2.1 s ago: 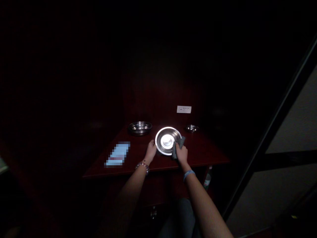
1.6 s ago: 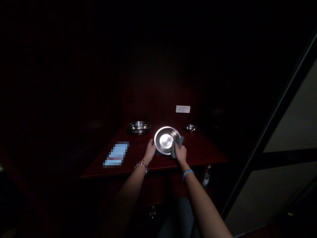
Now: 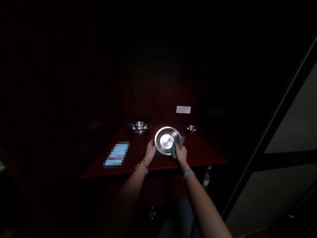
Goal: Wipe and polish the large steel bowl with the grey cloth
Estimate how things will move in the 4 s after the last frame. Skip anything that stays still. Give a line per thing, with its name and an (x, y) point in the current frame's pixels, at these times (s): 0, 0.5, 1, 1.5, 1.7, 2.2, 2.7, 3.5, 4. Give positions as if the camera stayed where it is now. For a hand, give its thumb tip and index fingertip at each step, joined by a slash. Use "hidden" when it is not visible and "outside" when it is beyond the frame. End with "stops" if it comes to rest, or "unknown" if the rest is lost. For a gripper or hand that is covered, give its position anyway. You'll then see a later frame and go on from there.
left hand: (159, 142)/(159, 142) (159, 141)/(158, 141) (159, 141)/(157, 142) (159, 141)/(157, 142) (158, 140)/(157, 141) (168, 146)/(162, 137) (159, 142)/(161, 138) (164, 141)/(162, 137) (162, 141)/(161, 137)

